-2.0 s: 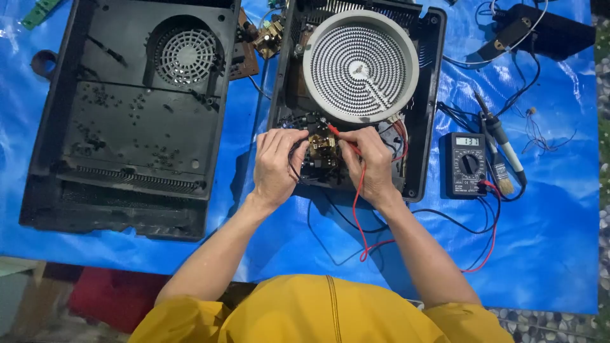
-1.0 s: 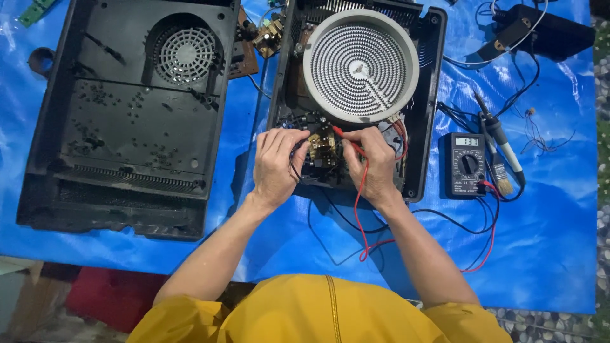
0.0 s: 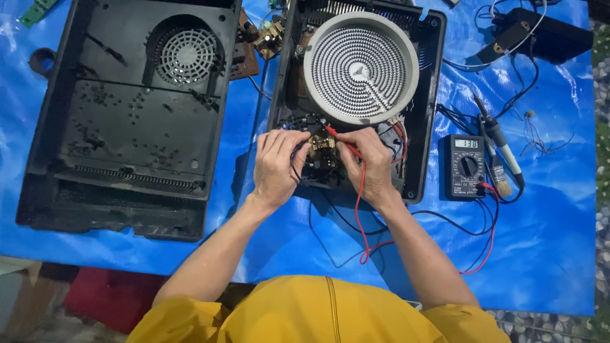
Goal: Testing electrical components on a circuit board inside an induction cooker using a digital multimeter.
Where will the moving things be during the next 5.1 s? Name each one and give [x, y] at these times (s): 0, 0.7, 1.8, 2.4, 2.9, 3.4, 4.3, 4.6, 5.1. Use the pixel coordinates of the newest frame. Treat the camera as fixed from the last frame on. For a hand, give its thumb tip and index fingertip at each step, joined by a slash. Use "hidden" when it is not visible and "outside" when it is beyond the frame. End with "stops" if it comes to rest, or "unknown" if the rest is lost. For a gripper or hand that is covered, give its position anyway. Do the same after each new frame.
red multimeter probe: [343, 141] [341, 145] [347, 152] [347, 149] [353, 148] stops
left hand: [311, 142]/[308, 134] [309, 142]/[308, 135] [313, 145]/[309, 145] stops
right hand: [339, 141]/[338, 135] [335, 143]/[333, 139] [337, 147]/[339, 143] [339, 146]/[341, 145] [347, 143]/[348, 144] stops

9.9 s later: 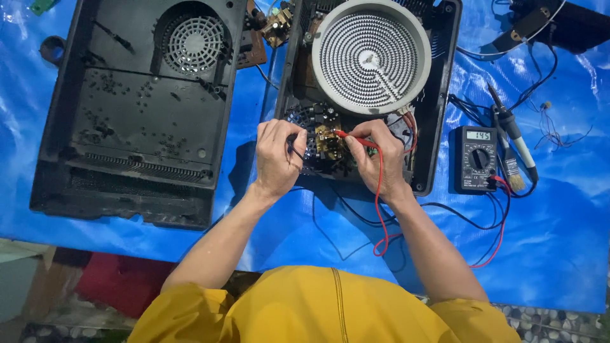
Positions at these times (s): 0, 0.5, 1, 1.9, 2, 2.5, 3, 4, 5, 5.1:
red multimeter probe: [356, 138] [355, 139] [364, 141] stops
left hand: [306, 129]/[303, 137] [308, 130]/[305, 138] [306, 130]/[303, 138] [316, 136]/[315, 140] stops
right hand: [348, 134]/[352, 135] [348, 135]/[351, 135] [361, 134]/[360, 137] [359, 140]/[360, 143] [360, 140]/[361, 143] [361, 139]/[361, 144] [359, 139]/[360, 143] [360, 139]/[361, 142] [356, 138]/[358, 139] [355, 140]/[357, 140]

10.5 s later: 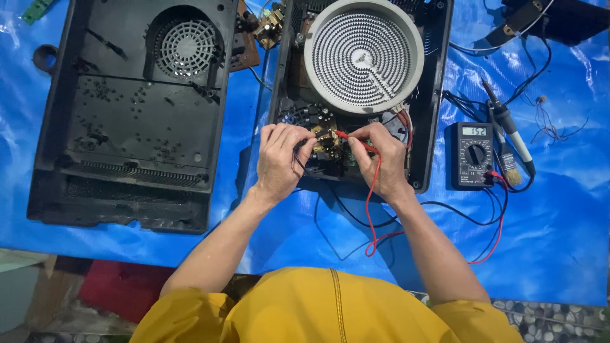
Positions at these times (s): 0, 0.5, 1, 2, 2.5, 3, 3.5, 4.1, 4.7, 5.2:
red multimeter probe: [356, 141] [359, 144] [362, 155] [353, 162] [354, 162] [353, 161] [356, 161] [355, 156] stops
black multimeter probe: [300, 144] [296, 143] [286, 151] [295, 158] stops
left hand: [316, 137]/[314, 136] [310, 136]/[308, 139] [302, 142]/[302, 148] [311, 150]/[308, 155] stops
right hand: [352, 137]/[352, 136] [356, 138]/[355, 140] [362, 153]/[360, 154] [349, 159]/[350, 159] [349, 159]/[349, 161] [348, 158]/[349, 158] [351, 157]/[351, 159] [349, 153]/[350, 153] stops

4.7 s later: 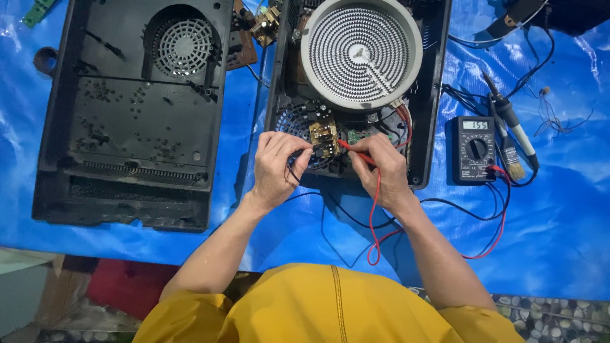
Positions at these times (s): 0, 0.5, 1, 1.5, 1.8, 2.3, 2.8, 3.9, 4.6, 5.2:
black multimeter probe: [295, 154] [295, 154] [296, 154] [295, 154] [291, 153] [294, 154] [285, 150] stops
left hand: [312, 148]/[311, 149] [312, 149]/[310, 149] [312, 147]/[310, 149] [312, 148]/[310, 149] [309, 146]/[308, 149] [310, 148]/[310, 150] [300, 142]/[300, 146] stops

